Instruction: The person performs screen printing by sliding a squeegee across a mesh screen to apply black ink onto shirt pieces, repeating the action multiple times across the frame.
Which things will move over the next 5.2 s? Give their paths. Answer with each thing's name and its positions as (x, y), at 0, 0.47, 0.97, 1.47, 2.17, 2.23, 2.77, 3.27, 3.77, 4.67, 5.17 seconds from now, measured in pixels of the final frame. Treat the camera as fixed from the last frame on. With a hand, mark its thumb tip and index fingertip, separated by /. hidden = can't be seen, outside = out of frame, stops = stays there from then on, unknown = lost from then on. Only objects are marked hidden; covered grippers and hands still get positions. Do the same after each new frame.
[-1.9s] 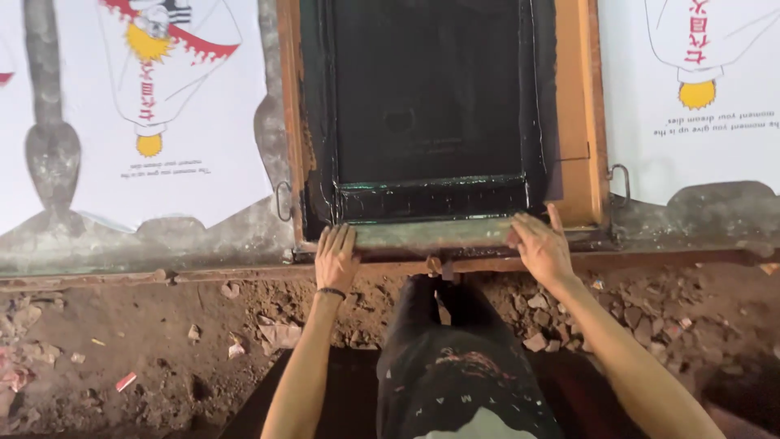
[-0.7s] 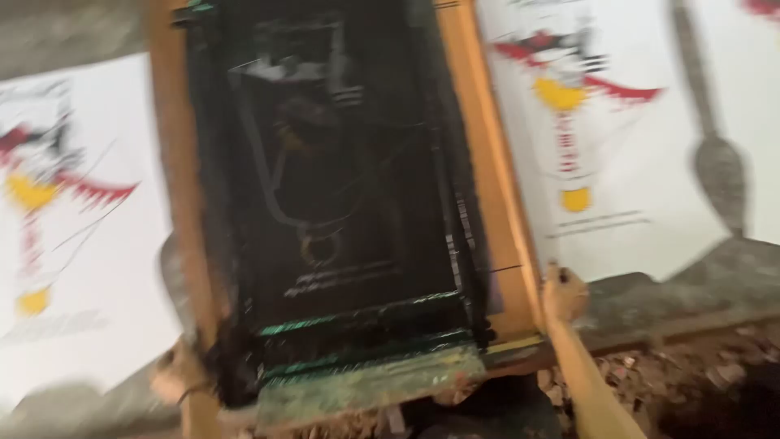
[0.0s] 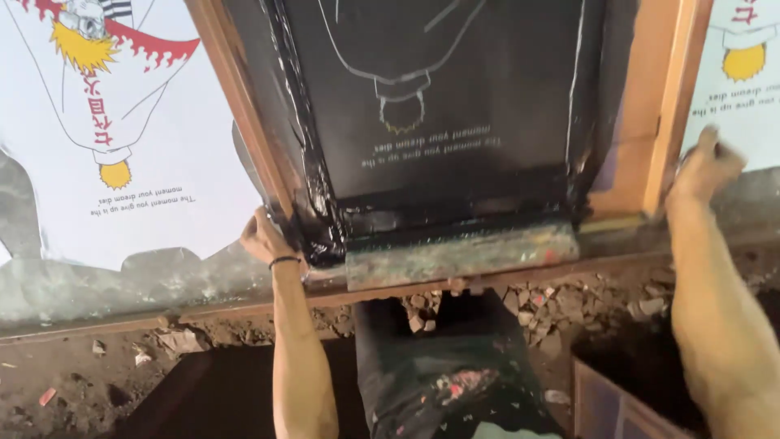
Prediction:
wooden screen printing frame: (433, 55) (428, 9) (443, 15) (434, 25) stops
paint-stained squeegee: (461, 256) (449, 255) (440, 259) (467, 273) (454, 238) (454, 233) outside outside outside (431, 145) (447, 201)
left hand: (261, 207)/(272, 208) (250, 209)/(254, 221) (253, 201)/(258, 212) (372, 286)/(359, 273) (355, 263)/(349, 256) (357, 254)/(349, 246) outside outside outside (323, 172)/(311, 154) (354, 231)/(333, 219)
right hand: (712, 123)/(696, 147) (645, 137)/(647, 156) (631, 134)/(651, 133) (560, 282)/(552, 255) (573, 232)/(563, 218) (571, 226)/(563, 212) outside outside outside (559, 138)/(545, 112) (575, 198)/(560, 181)

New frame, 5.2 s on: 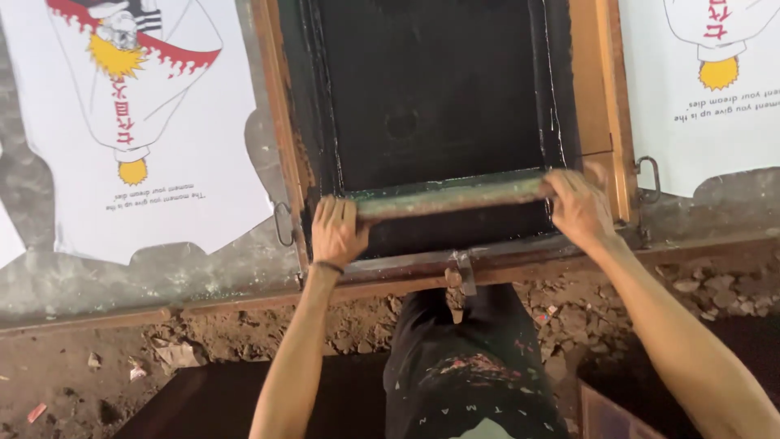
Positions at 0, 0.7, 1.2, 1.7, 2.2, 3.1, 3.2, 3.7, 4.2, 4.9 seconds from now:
wooden screen printing frame: (439, 73) (439, 73) (435, 55) (427, 24) (417, 76) (443, 19) (445, 25) (437, 35) stops
paint-stained squeegee: (451, 199) (450, 245) (455, 277) (433, 256) (441, 234) (454, 241) (449, 245) (439, 224) (481, 204) (452, 107)
left hand: (370, 218)/(353, 206) (353, 238)/(340, 233) (289, 220)/(286, 232) (254, 189)/(254, 197) (250, 175)/(262, 180) (269, 179)/(274, 195) (267, 184)/(272, 200) (288, 201)/(281, 201) (377, 219)/(376, 211) (352, 115)/(345, 106)
right hand: (561, 195)/(548, 179) (549, 245)/(556, 213) (662, 165)/(665, 183) (669, 124)/(664, 151) (671, 98)/(663, 117) (600, 125)/(613, 124) (595, 129)/(611, 125) (524, 210)/(524, 177) (564, 206)/(560, 184) (542, 76)/(538, 67)

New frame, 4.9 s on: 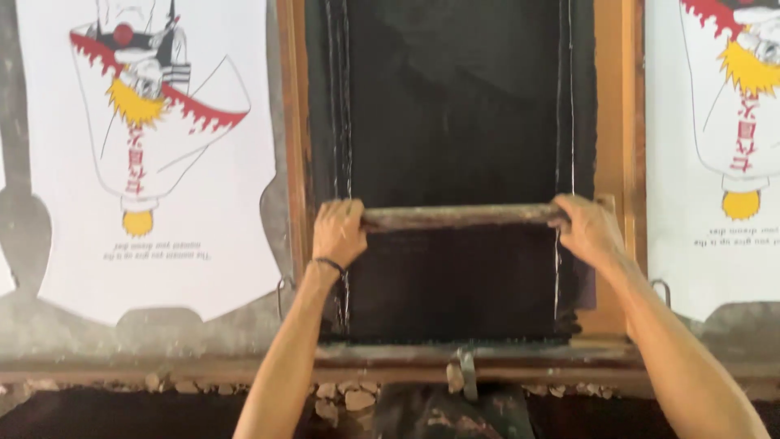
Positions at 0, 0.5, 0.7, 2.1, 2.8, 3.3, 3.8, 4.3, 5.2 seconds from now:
wooden screen printing frame: (463, 116) (463, 116) (463, 116) (463, 116) (463, 116) (463, 116) (456, 141) (435, 145) (454, 171)
paint-stained squeegee: (461, 217) outside outside (434, 202) (444, 300) (433, 327) (451, 354) (437, 368) (449, 332)
left hand: (363, 223)/(359, 215) outside outside (355, 207)/(341, 196) (357, 327)/(346, 314) (368, 351)/(346, 326) (286, 272)/(281, 285) (258, 288)/(251, 294) (266, 258)/(274, 265)
right hand: (556, 220)/(553, 211) outside outside (536, 210)/(528, 193) (552, 326)/(540, 314) (525, 369)/(530, 335) (654, 292)/(662, 293) (658, 271)/(653, 292) (677, 255)/(677, 263)

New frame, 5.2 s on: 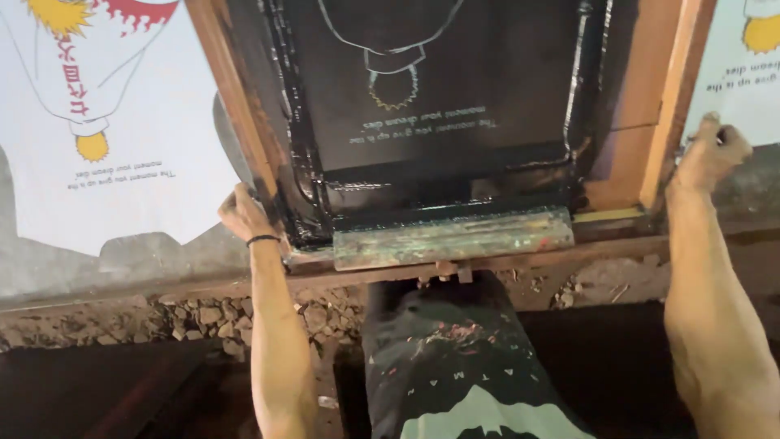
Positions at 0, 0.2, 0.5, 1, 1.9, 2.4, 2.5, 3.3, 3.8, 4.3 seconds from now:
wooden screen printing frame: (445, 61) (445, 50) (447, 43) (439, 14) stops
paint-stained squeegee: (452, 239) (452, 240) (452, 243) (450, 230) (461, 212) outside outside outside outside (432, 57)
left hand: (241, 185)/(253, 192) (241, 184)/(251, 195) (252, 180)/(256, 196) (267, 189)/(262, 196) (354, 233)/(348, 227) (323, 6)/outside outside outside outside (328, 81)/(306, 66)
right hand: (709, 118)/(708, 129) (705, 117)/(700, 138) (692, 124)/(691, 144) (614, 179)/(643, 150) (580, 204)/(569, 186) outside outside outside outside (563, 47)/(550, 23)

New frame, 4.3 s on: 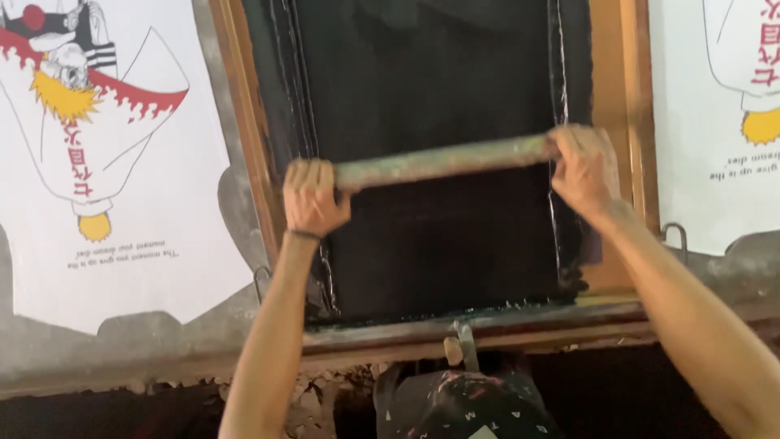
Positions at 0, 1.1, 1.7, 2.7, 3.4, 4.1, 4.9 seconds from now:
wooden screen printing frame: (439, 104) (439, 104) (449, 109) (431, 148) (454, 106) (458, 89) (441, 82)
paint-stained squeegee: (441, 161) (458, 325) (470, 342) (462, 309) (464, 322) (460, 315) (468, 272)
left hand: (349, 188)/(330, 176) (383, 374)/(363, 347) (279, 279)/(273, 288) (242, 233)/(252, 244) (248, 254)/(248, 259) (255, 252)/(246, 254) (367, 292)/(353, 291)
right hand: (564, 162)/(551, 144) (577, 359)/(570, 334) (689, 250)/(704, 246) (721, 188)/(712, 208) (683, 216)/(679, 230) (667, 223)/(677, 228) (567, 271)/(563, 257)

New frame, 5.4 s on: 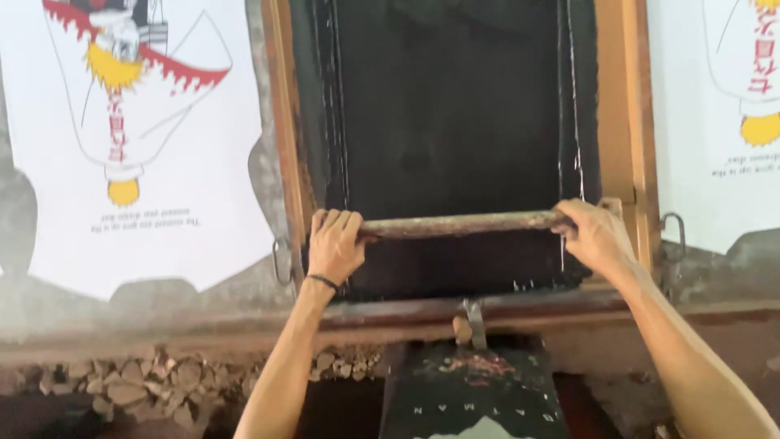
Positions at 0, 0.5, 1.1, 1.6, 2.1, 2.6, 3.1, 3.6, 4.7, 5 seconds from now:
wooden screen printing frame: (463, 98) (463, 98) (463, 98) (463, 98) (463, 98) (463, 98) (463, 98) (438, 133) (467, 112) (442, 109)
paint-stained squeegee: (463, 226) outside outside outside (449, 152) (454, 297) (435, 337) (448, 347) (471, 331) (444, 332)
left hand: (369, 234)/(359, 226) outside outside outside (359, 165)/(347, 155) (364, 320)/(354, 307) (355, 366)/(337, 344) (275, 274)/(271, 288) (272, 258)/(272, 265) (251, 268)/(250, 273)
right hand: (560, 226)/(557, 216) outside outside outside (554, 155)/(545, 139) (566, 322)/(554, 309) (532, 374)/(534, 343) (655, 266)/(666, 270) (601, 235)/(606, 251) (601, 238)/(608, 249)

